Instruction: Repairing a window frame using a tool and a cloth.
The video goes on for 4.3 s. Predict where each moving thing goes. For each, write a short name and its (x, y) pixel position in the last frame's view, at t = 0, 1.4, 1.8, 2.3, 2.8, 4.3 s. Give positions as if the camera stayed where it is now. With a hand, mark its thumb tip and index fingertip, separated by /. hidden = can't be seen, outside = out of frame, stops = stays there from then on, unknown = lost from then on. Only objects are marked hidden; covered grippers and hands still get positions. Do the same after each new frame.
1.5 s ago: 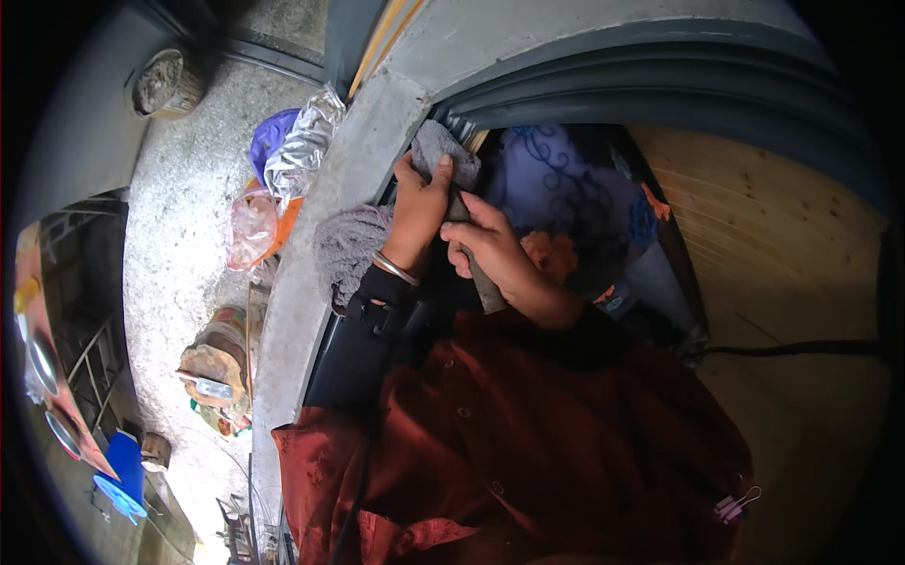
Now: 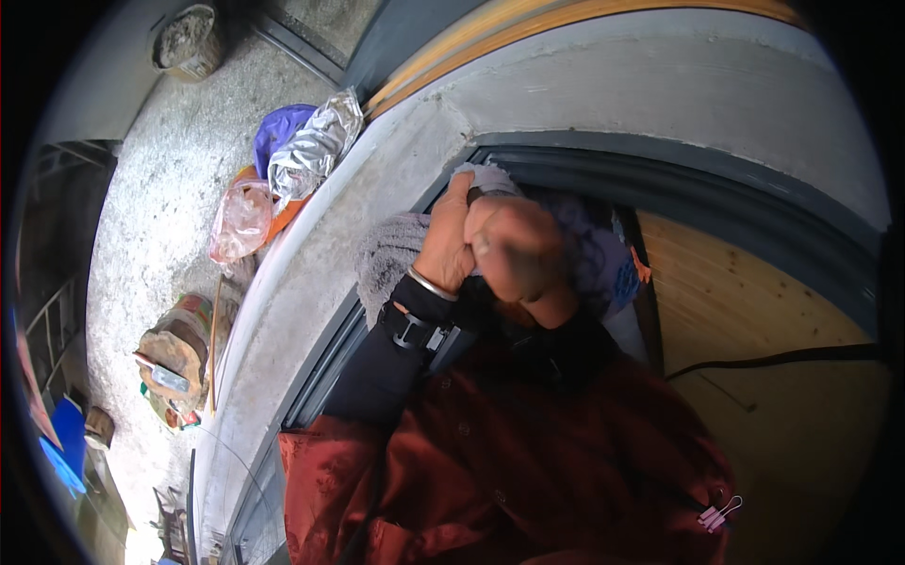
grey terry cloth: (403, 237) (427, 243) (414, 240) (421, 242) (425, 240) (490, 209)
flat dark metal tool: (492, 226) (538, 242) (543, 195) (539, 240) (555, 223) (457, 268)
left hand: (479, 196)/(500, 202) (517, 176)/(530, 205) (497, 159)/(513, 178) (510, 183)/(518, 202) (507, 178)/(516, 199) (497, 210)/(482, 226)
right hand: (487, 223)/(496, 235) (515, 269)/(531, 273) (528, 194)/(534, 203) (538, 247)/(541, 252) (564, 219)/(564, 233) (421, 301)/(431, 303)

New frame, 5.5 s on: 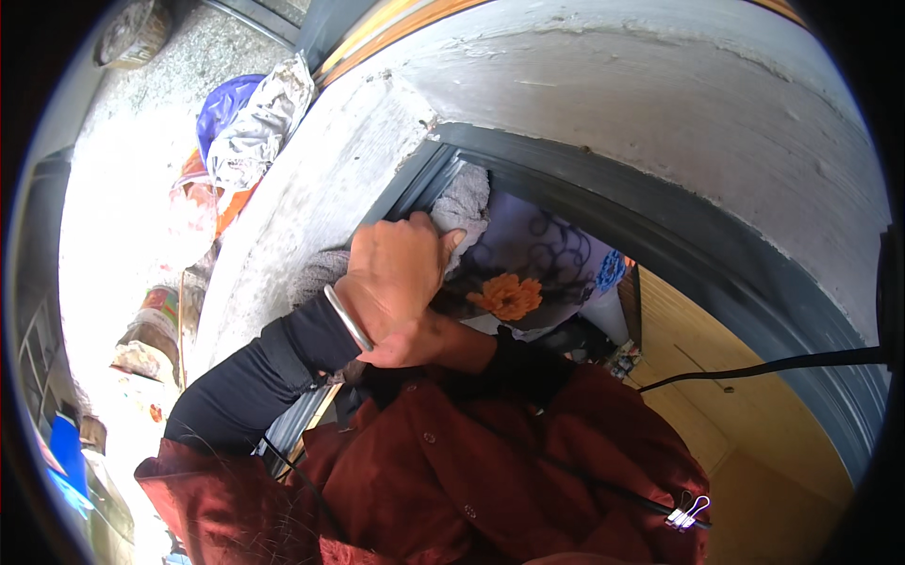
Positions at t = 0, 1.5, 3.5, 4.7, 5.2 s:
grey terry cloth: (455, 209) (457, 210) (459, 223) (457, 228) (450, 235)
flat dark metal tool: hidden (375, 308) (392, 328) (381, 311) (386, 300)
left hand: (454, 234)/(414, 245) (428, 229)/(423, 215) (448, 235)/(436, 216) (425, 236)/(432, 221) (432, 244)/(429, 220)
right hand: (362, 348)/(351, 342) (353, 343)/(350, 344) (377, 361)/(392, 367) (334, 353)/(334, 358) (351, 361)/(353, 361)

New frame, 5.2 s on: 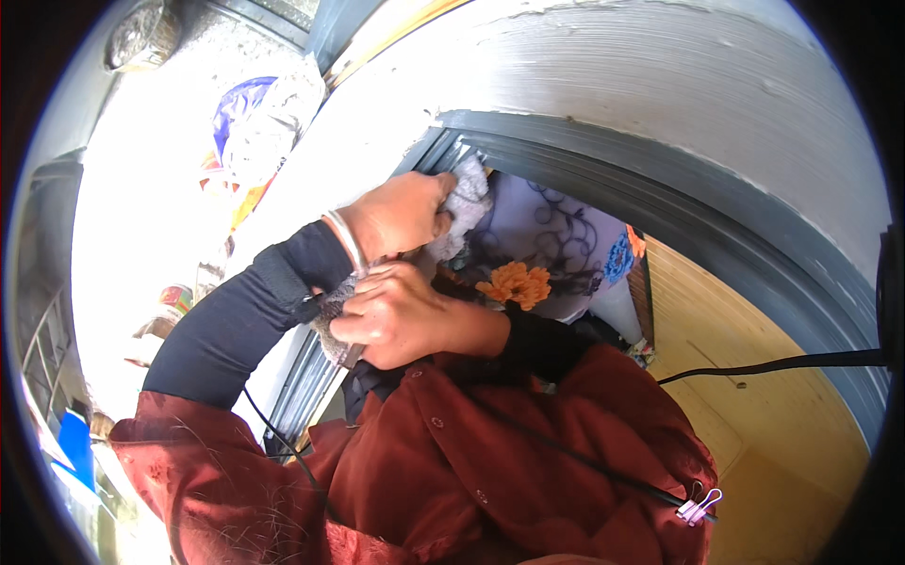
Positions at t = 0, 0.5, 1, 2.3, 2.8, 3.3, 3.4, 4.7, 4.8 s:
grey terry cloth: (458, 215) (399, 287) (371, 266) (389, 283) (373, 216) (400, 215) (443, 240) (461, 183) (449, 171)
flat dark metal tool: (396, 275) (433, 360) (469, 312) (479, 290) (511, 274) (524, 281) (522, 281) (537, 304) (536, 303)
left hand: (440, 223)/(438, 202) (416, 221)/(418, 264) (364, 237)/(353, 204) (362, 258)/(365, 237) (461, 153)/(447, 130) (514, 171)/(475, 122) (574, 195)/(540, 125) (468, 143)/(481, 149) (470, 134)/(486, 145)
right hand: (361, 335)/(363, 334) (395, 420)/(416, 417) (477, 378)/(485, 342) (482, 312)/(488, 326) (512, 309)/(499, 308) (516, 315)/(524, 290) (517, 318)/(522, 291) (525, 330)/(520, 348) (524, 332)/(520, 349)

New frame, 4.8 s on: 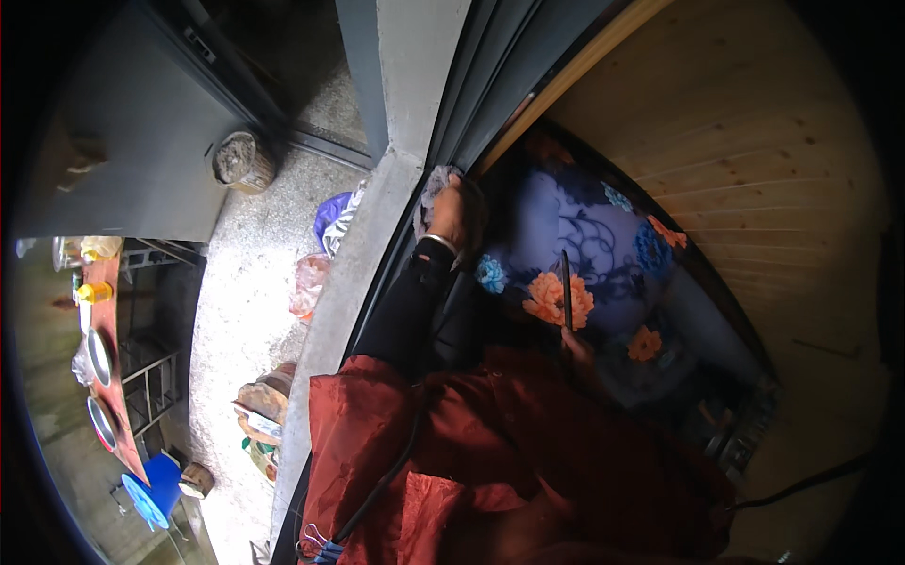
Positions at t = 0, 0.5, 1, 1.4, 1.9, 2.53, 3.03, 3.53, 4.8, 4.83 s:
grey terry cloth: (452, 206) (449, 175) (464, 148) (462, 206) (455, 189) hidden (519, 31) hidden (406, 252) (416, 247)
flat dark metal tool: (567, 299) (557, 297) (552, 289) (550, 298) (560, 295) (566, 290) (558, 290) (570, 297) (536, 296) (537, 296)
left hand: (454, 177)/(472, 183) (479, 133)/(482, 159) (416, 121)/(472, 107) (443, 185)/(468, 186) (470, 157)/(492, 161) unknown
right hand: (565, 330)/(567, 348) (558, 325)/(557, 339) (556, 325)/(556, 335) (552, 326)/(554, 343) (555, 324)/(551, 335) (558, 327)/(555, 317) (554, 312)/(550, 323) (565, 328)/(562, 337) (549, 327)/(552, 338) (548, 327)/(551, 338)

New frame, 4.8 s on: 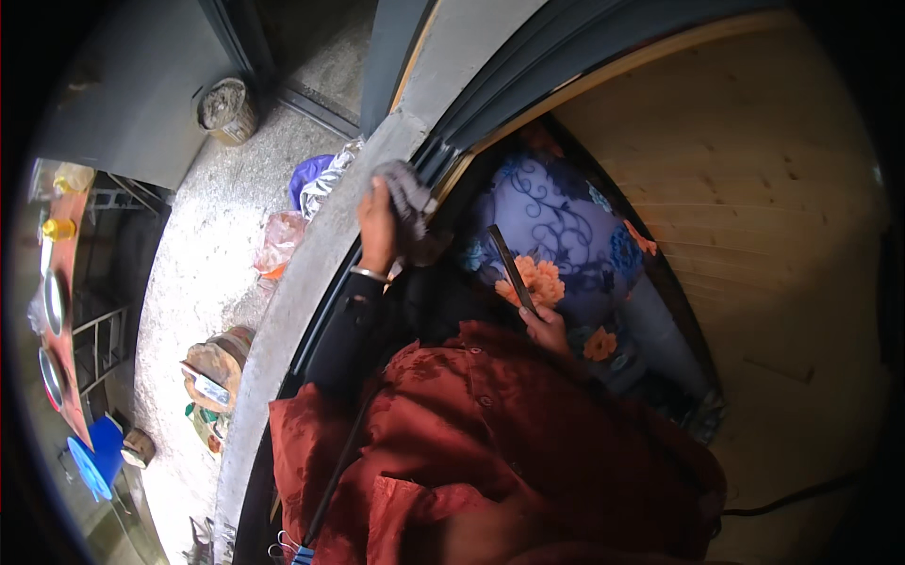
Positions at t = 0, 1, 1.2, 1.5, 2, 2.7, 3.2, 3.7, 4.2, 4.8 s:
grey terry cloth: (407, 209) (448, 161) (452, 157) (460, 152) (301, 182) (376, 196) (386, 236) (388, 241) (391, 244) (395, 204)
flat dark metal tool: (515, 277) (517, 280) (515, 279) (516, 269) (495, 266) (486, 247) (483, 245) (470, 257) (501, 275) (494, 260)
left hand: (377, 178)/(394, 179) (438, 148)/(434, 148) (438, 145)/(429, 147) (434, 122)/(450, 111) (212, 194)/(246, 144) (431, 155)/(427, 136) (409, 170)/(419, 154) (419, 142)/(413, 123) (413, 158)/(411, 150) (497, 46)/(486, 53)
right hand: (523, 308)/(524, 320) (524, 311)/(529, 320) (525, 312)/(528, 321) (526, 299)/(526, 303) (508, 297)/(510, 307) (504, 286)/(504, 279) (504, 292)/(505, 281) (490, 296)/(496, 270) (509, 288)/(508, 282) (505, 296)/(501, 289)

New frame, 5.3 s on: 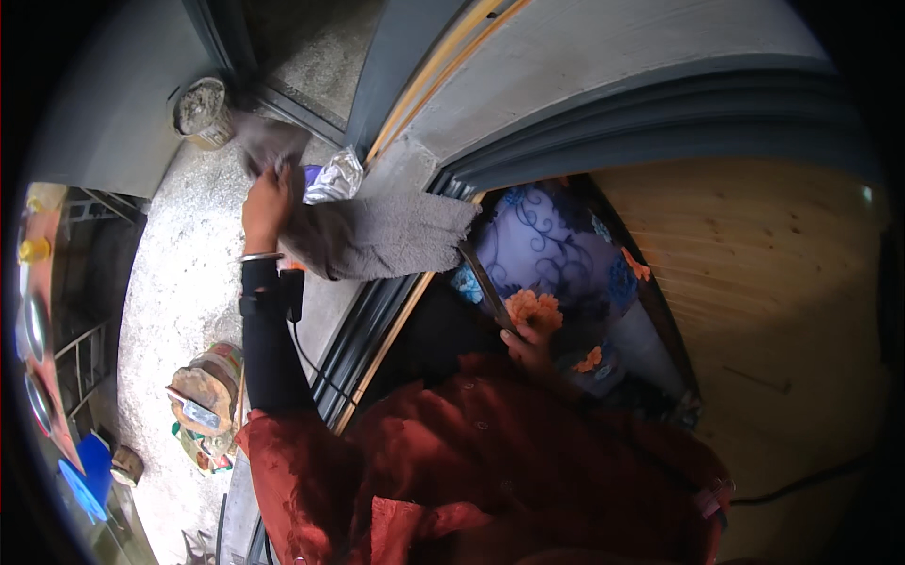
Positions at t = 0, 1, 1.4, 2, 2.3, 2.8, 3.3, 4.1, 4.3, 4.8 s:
grey terry cloth: (361, 229) (416, 207) (404, 225) (364, 281) (322, 157) (404, 163) (379, 193) (344, 252) (322, 286) (258, 350)
flat dark metal tool: (491, 294) (503, 284) (501, 282) (499, 292) (517, 291) (508, 290) (507, 293) (513, 294) (520, 297) (514, 301)
left hand: (285, 168)/(278, 169) (447, 181)/(443, 162) (423, 238)/(409, 206) (354, 262)/(348, 252) (301, 127)/(316, 130) (452, 184)/(441, 175) (384, 231)/(371, 229) (373, 280)/(357, 280) (347, 315)/(332, 315) (234, 357)/(234, 353)
right hand: (502, 333)/(506, 339) (520, 323)/(519, 321) (517, 322)/(514, 325) (512, 333)/(514, 341) (521, 328)/(517, 331) (516, 331)/(512, 319) (514, 337)/(510, 320) (516, 332)/(509, 327) (520, 332)/(515, 333) (518, 333)/(517, 342)

